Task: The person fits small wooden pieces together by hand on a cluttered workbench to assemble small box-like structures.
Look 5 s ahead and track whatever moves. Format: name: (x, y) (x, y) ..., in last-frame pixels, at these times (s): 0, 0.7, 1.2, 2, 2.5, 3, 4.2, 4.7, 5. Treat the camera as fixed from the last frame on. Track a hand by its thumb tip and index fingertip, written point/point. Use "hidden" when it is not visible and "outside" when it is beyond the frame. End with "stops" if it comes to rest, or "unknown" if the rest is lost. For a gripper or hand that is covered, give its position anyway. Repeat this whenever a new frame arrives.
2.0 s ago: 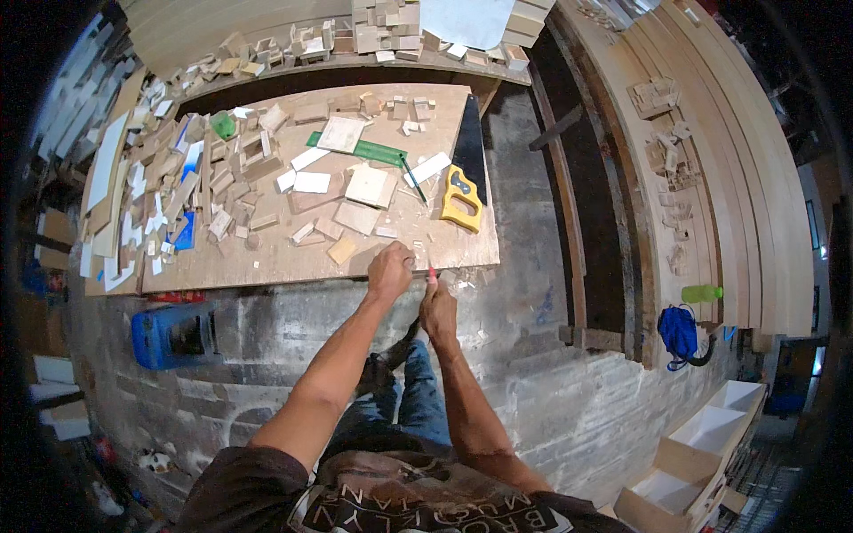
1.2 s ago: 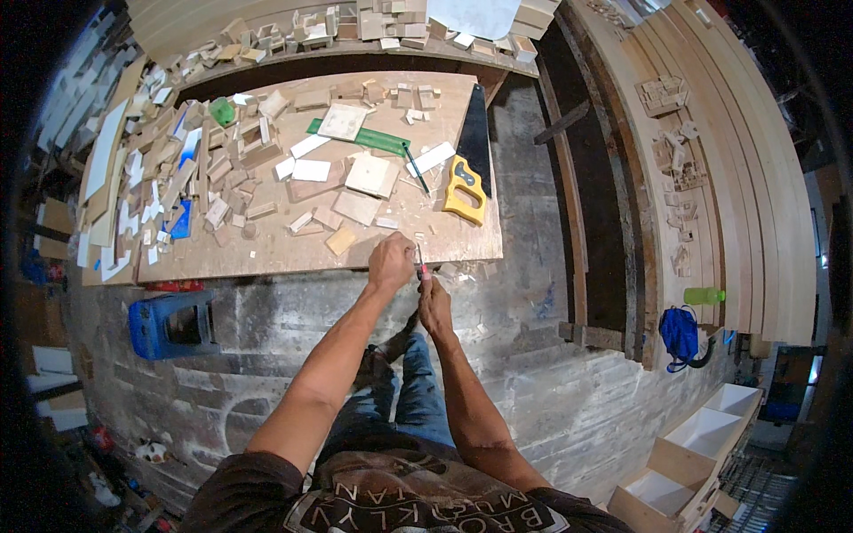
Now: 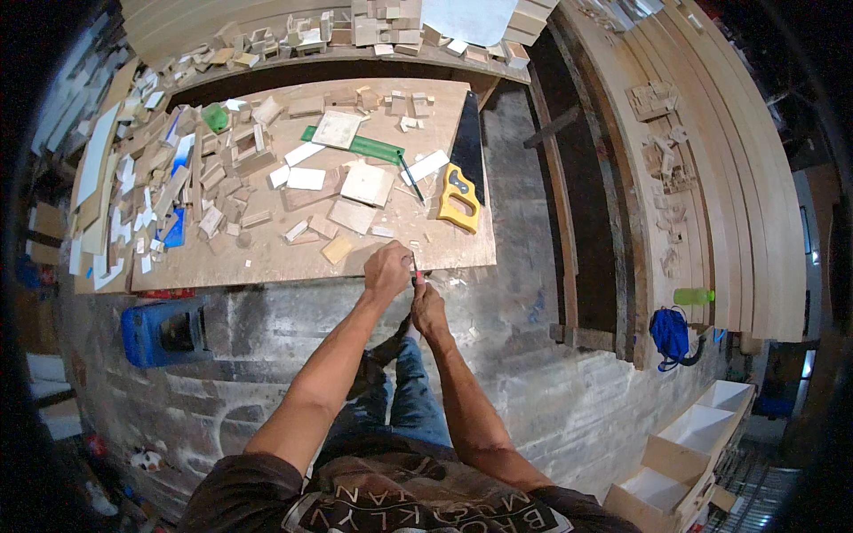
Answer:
red utility knife: (418, 276) (416, 275) (420, 282) (437, 253) (427, 248) (445, 250) (432, 232) stops
left hand: (406, 258)/(408, 259) (406, 259)/(408, 260) (403, 259)/(407, 258) (372, 287)/(371, 279) (374, 271)/(371, 263) (402, 265)/(403, 261) (371, 259)/(377, 257) stops
right hand: (418, 278)/(418, 292) (416, 278)/(417, 289) (418, 287)/(420, 299) (425, 260)/(429, 254) (420, 256)/(423, 253) (444, 260)/(446, 256) (398, 255)/(397, 253) (381, 265)/(376, 259) (376, 267)/(373, 261)

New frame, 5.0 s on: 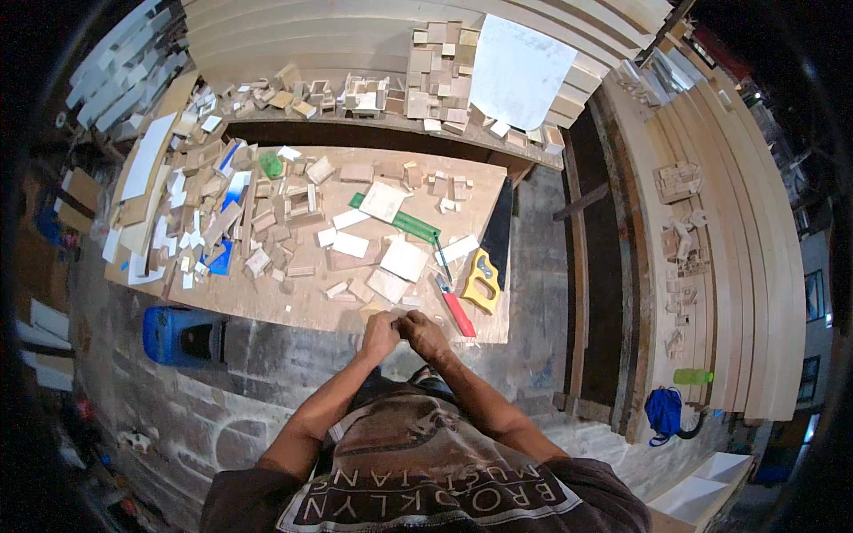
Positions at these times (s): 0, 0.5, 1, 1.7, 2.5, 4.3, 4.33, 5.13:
left hand: (394, 324)/(399, 319) (395, 320)/(398, 316) (403, 328)/(401, 330) (354, 303)/(358, 308) (371, 345)/(370, 350) (371, 323)/(364, 315) (373, 323)/(366, 314) (364, 321)/(360, 305)
right hand: (401, 330)/(399, 324) (405, 330)/(398, 316) (408, 338)/(409, 327) (459, 226)/(462, 224) (450, 223)/(450, 217) (437, 316)/(438, 307) (435, 317)/(436, 309) (416, 320)/(423, 300)

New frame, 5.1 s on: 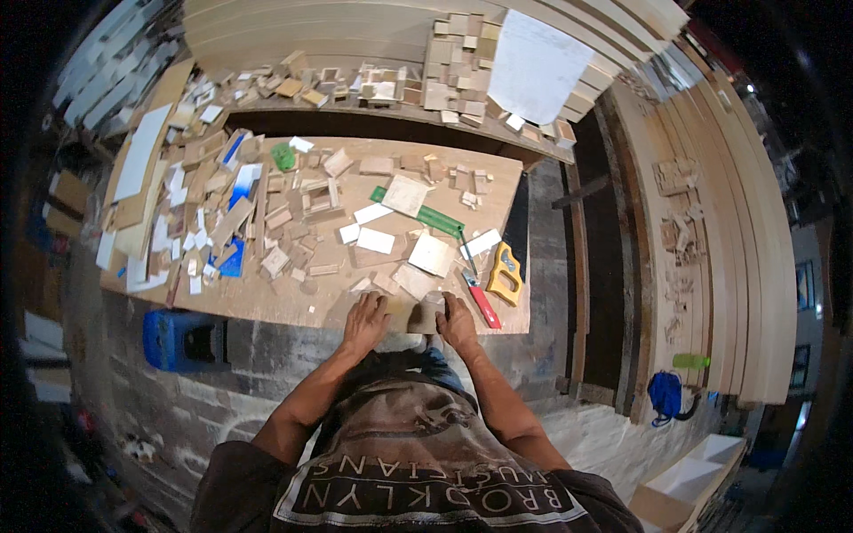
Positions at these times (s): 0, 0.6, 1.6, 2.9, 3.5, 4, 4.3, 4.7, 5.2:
small rectangular wooden block: (386, 284) (386, 284) (386, 284) (386, 284) (392, 285) (403, 301) (395, 293) (377, 293) (374, 293)
left hand: (389, 317)/(384, 301) (375, 304)/(382, 291) (388, 313)/(388, 304) (349, 292)/(348, 283) (344, 293)/(346, 283) (363, 301)/(364, 295) (360, 304)/(364, 298) (352, 304)/(362, 292) (355, 304)/(354, 277)
right hand: (440, 313)/(446, 293) (442, 307)/(446, 293) (410, 314)/(406, 301) (431, 300)/(431, 291) (396, 296)/(404, 282) (404, 312)/(413, 297) (397, 311)/(398, 298) (385, 304)/(381, 294) (386, 304)/(386, 300)

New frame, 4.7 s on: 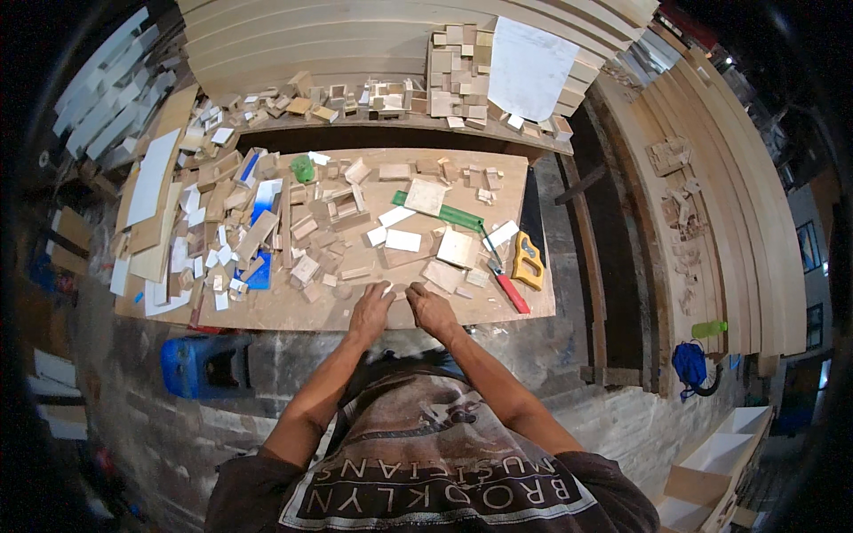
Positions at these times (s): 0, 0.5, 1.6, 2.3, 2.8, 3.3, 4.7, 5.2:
square plywood panel: (444, 274) (444, 274) (438, 279) (434, 270) (420, 277) (417, 303) (394, 304) (408, 275)
left hand: (383, 307)/(391, 294) (386, 306)/(383, 281) (398, 299)/(398, 290) (414, 271)/(417, 263) (408, 275)/(407, 257) (409, 303)/(409, 288) (385, 302)/(379, 303) (401, 281)/(392, 267)
right hand: (416, 303)/(411, 294) (416, 303)/(415, 300) (443, 298)/(459, 276) (447, 285)/(449, 271) (432, 290)/(432, 277) (424, 313)/(423, 307) (455, 273)/(452, 245) (446, 253)/(450, 230)

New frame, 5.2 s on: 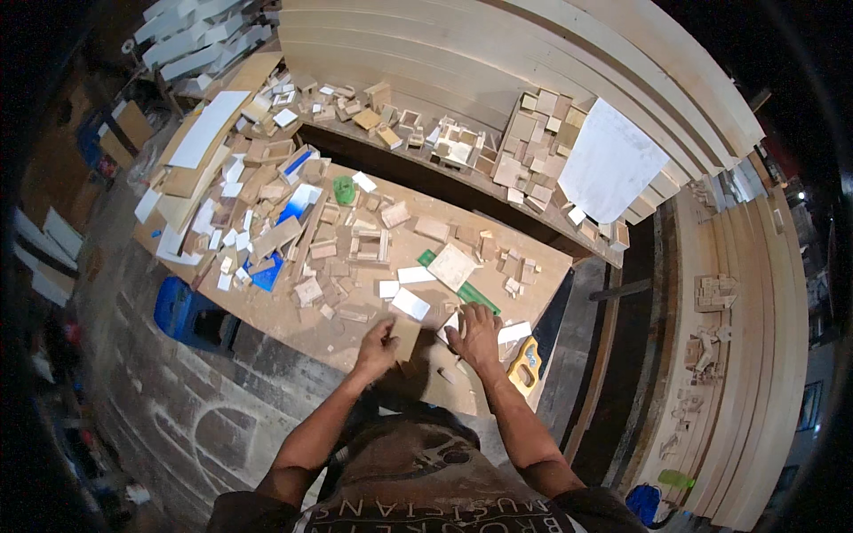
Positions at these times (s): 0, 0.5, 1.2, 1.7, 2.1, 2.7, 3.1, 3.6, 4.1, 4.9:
square plywood panel: (404, 337) (377, 310) (403, 345) (404, 346) (404, 346) (404, 346) (404, 346) (399, 345) stops
small wooden box assembly: (308, 290) (308, 290) (308, 290) (308, 290) (308, 290) (308, 290) (308, 290) (308, 290) (308, 289) (280, 290)
left hand: (396, 338)/(394, 321) (367, 317)/(366, 305) (389, 346)/(392, 334) (387, 352)/(387, 342) (346, 367)/(346, 351) (309, 362)/(309, 351) (313, 349)/(315, 343) (328, 352)/(329, 344) (309, 303)/(304, 288) (288, 304)/(281, 281)
right hand: (450, 330)/(463, 309) (443, 257)/(447, 236) (437, 242)/(437, 227) (427, 236)/(433, 223) (426, 239)/(430, 221) (430, 242)/(438, 216) (425, 329)/(443, 306) (394, 365)/(418, 335) (394, 364)/(416, 336) (345, 301)/(352, 291)

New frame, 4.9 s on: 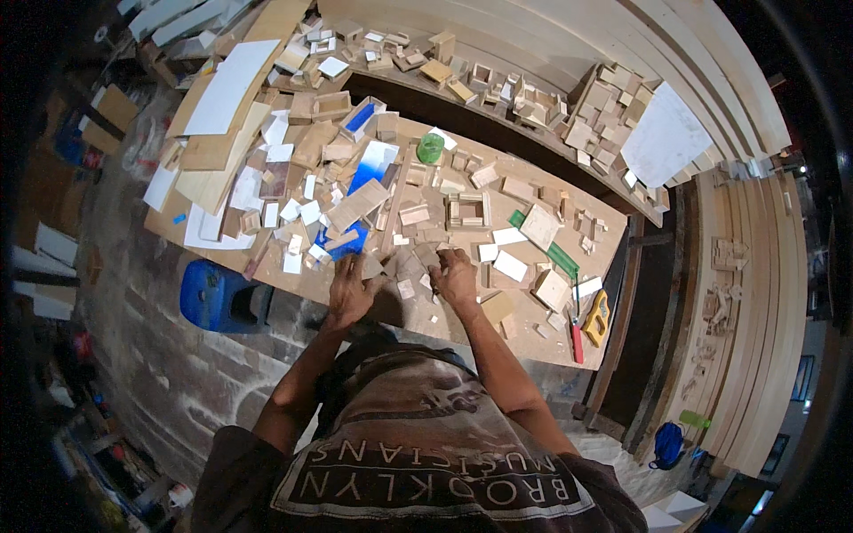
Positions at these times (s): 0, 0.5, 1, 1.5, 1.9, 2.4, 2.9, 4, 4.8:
small wooden box assembly: (371, 266) (400, 263) (429, 259) (404, 257) (387, 247) (395, 280) (333, 273) (363, 275) (370, 259)
left hand: (372, 279)/(362, 255) (394, 268)/(392, 255) (403, 259)/(397, 257) (396, 255)/(395, 255) (391, 246)/(393, 231) (394, 260)/(395, 254) (324, 258)/(328, 254) (363, 263)/(364, 259) (362, 250)/(366, 237)
right hand: (435, 268)/(441, 256) (453, 265)/(458, 268) (435, 269)/(435, 266) (419, 254)/(417, 253) (436, 243)/(438, 233) (403, 283)/(405, 273) (394, 283)/(392, 266) (450, 272)/(454, 258) (441, 276)/(445, 258)

